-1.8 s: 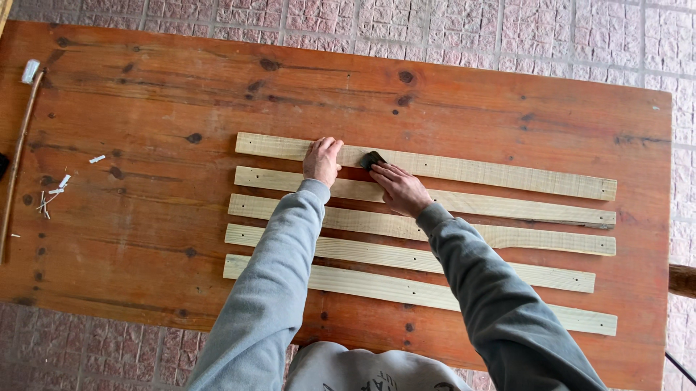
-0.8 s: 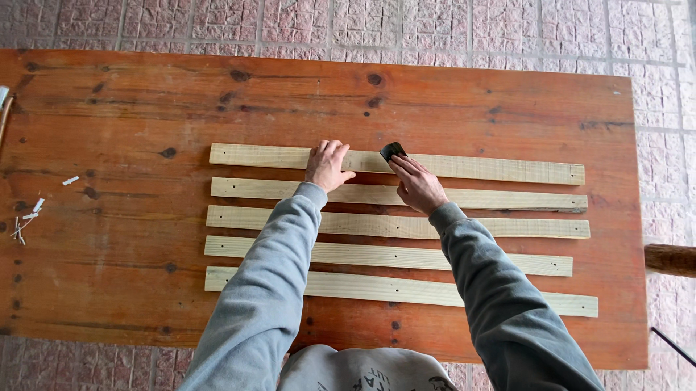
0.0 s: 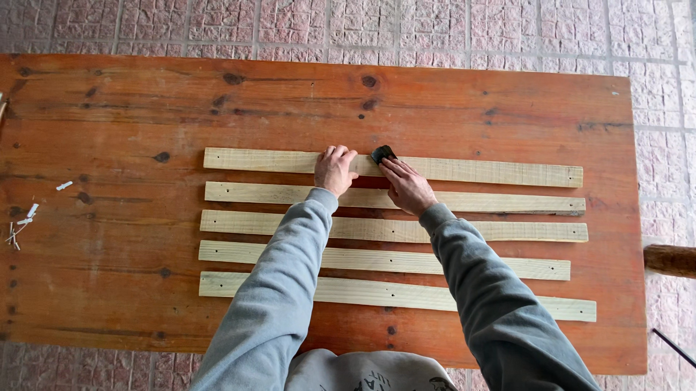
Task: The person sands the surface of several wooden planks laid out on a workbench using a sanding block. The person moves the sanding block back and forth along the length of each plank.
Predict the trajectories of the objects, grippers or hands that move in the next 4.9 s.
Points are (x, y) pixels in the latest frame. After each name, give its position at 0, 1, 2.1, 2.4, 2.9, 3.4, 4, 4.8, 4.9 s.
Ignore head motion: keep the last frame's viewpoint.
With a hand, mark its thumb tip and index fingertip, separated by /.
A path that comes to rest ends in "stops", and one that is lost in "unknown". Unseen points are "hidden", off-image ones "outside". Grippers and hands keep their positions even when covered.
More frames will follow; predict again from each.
dark sanding pad: (384, 156) (386, 155) (397, 154) (377, 163) (406, 161) (384, 163) (417, 159) (415, 170) (416, 173)
right hand: (392, 187)/(378, 167) (393, 186)/(380, 165) (402, 180)/(392, 165) (387, 189)/(375, 175) (413, 188)/(402, 173) (393, 190)/(380, 174) (423, 186)/(412, 169) (414, 199)/(406, 178) (415, 201)/(407, 180)

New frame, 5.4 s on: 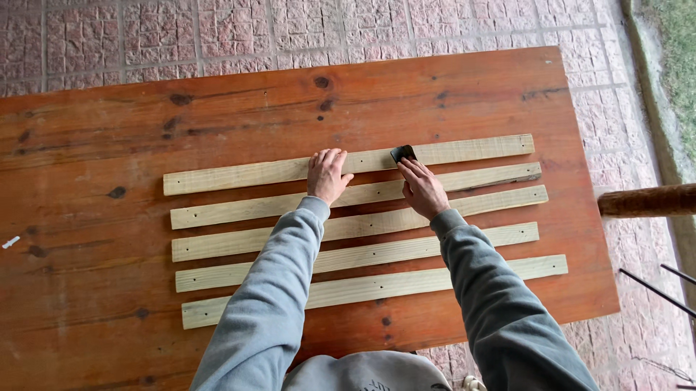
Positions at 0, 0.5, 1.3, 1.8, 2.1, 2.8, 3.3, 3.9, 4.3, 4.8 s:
dark sanding pad: (403, 156) (409, 146) (402, 158) (421, 147) (394, 157) (409, 145) (401, 158) (394, 156) (423, 146) (393, 150)
left hand: (352, 176)/(345, 153) (368, 172)/(365, 149) stops
right hand: (406, 183)/(396, 163) (413, 173)/(403, 155) (417, 182)/(401, 169) (426, 174)/(415, 157) (404, 183)/(392, 167) (412, 173)/(404, 155) (407, 186)/(398, 169) (403, 184)/(392, 167) (429, 174)/(418, 157) (400, 177)/(389, 161)

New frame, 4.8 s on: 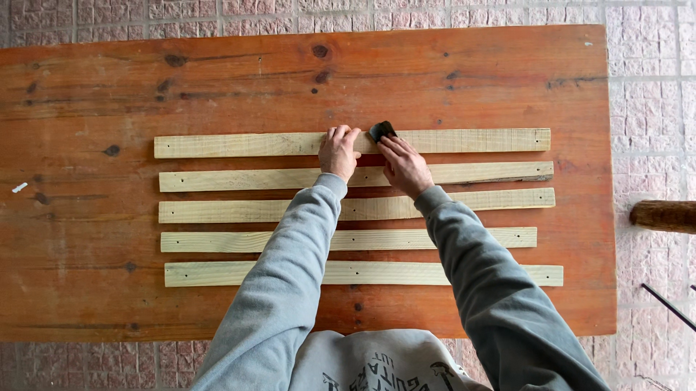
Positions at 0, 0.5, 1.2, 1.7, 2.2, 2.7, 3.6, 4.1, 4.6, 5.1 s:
dark sanding pad: (383, 133) (408, 132) (391, 142) (406, 129) (427, 139) (414, 130) (440, 131) (466, 137) (452, 129) (474, 133)
right hand: (388, 163)/(378, 144) (408, 163)/(400, 144) (393, 174)/(384, 154) (402, 158)/(397, 139) (422, 171)/(419, 150) (403, 162)/(404, 140) (436, 162)/(433, 139) (457, 170)/(458, 146) (446, 158)/(444, 139) (467, 163)/(466, 142)

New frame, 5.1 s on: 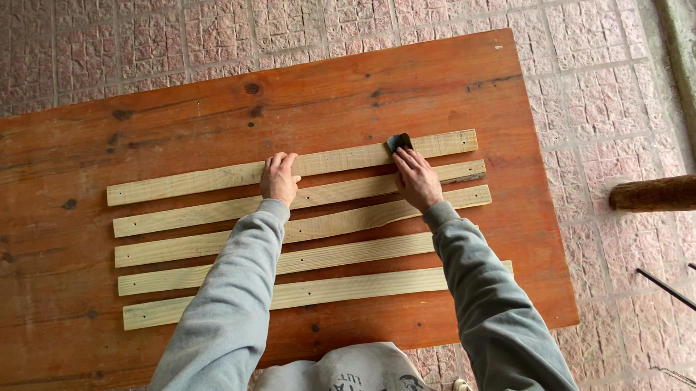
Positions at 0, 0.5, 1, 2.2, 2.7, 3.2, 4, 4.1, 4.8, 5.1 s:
dark sanding pad: (399, 144) (379, 143) (393, 142) (390, 140) (402, 136) (407, 139) (425, 132) (417, 135) (440, 136) (429, 132)
left hand: (299, 178)/(295, 157) (299, 179)/(295, 158) (299, 179)/(296, 158) (300, 179)/(296, 157) (360, 171)/(355, 145) (384, 163)/(380, 143) stops
right hand: (398, 173)/(393, 154) (378, 171)/(372, 154) (393, 170)/(386, 152) (390, 169)/(383, 151) (404, 167)/(395, 147) (407, 170)/(401, 149) (421, 162)/(416, 139) (416, 164)/(409, 142) (442, 168)/(432, 146) (427, 164)/(420, 140)

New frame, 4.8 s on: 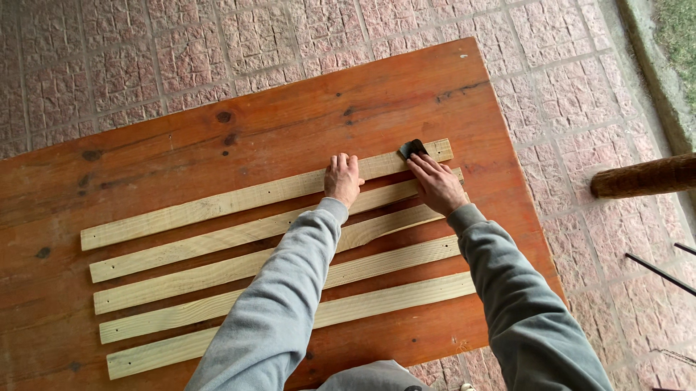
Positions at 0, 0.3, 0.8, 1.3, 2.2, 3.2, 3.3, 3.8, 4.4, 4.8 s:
dark sanding pad: (413, 151) (402, 148) (401, 158) (399, 152) (403, 150) (419, 155) (430, 154) (431, 139) (440, 144) (427, 145)
right hand: (418, 183)/(406, 161) (403, 180)/(394, 157) (407, 185)/(397, 169) (404, 183)/(394, 162) (404, 184)/(397, 161) (425, 186)/(415, 165) (432, 186)/(425, 164) (434, 170)/(424, 149) (445, 173)/(435, 154) (432, 175)/(422, 156)

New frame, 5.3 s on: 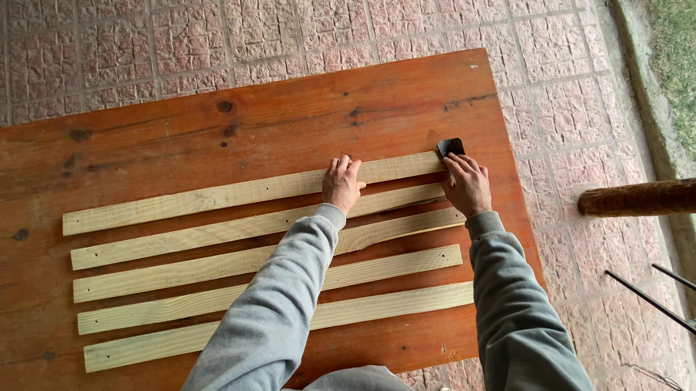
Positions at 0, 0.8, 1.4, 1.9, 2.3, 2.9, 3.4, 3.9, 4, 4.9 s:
dark sanding pad: (450, 150) (422, 161) (324, 196) (216, 240) (151, 269) (128, 275) (83, 276) (40, 277) (38, 273) (68, 265)
left hand: (363, 186)/(358, 164) (361, 190)/(357, 167) (287, 223)/(285, 207) (180, 274)/(175, 260) (133, 293)/(132, 282) (94, 299)/(85, 289) (59, 291)/(52, 281) (17, 290)/(6, 266) (31, 288)/(25, 265) (39, 285)/(20, 264)
right hand: (448, 176)/(443, 158) (427, 194)/(418, 173) (340, 229)/(323, 212) (241, 273)/(215, 258) (180, 298)/(156, 290) (155, 293)/(136, 290) (107, 295)/(90, 292) (65, 291)/(45, 287) (66, 289)/(41, 285) (101, 283)/(66, 275)

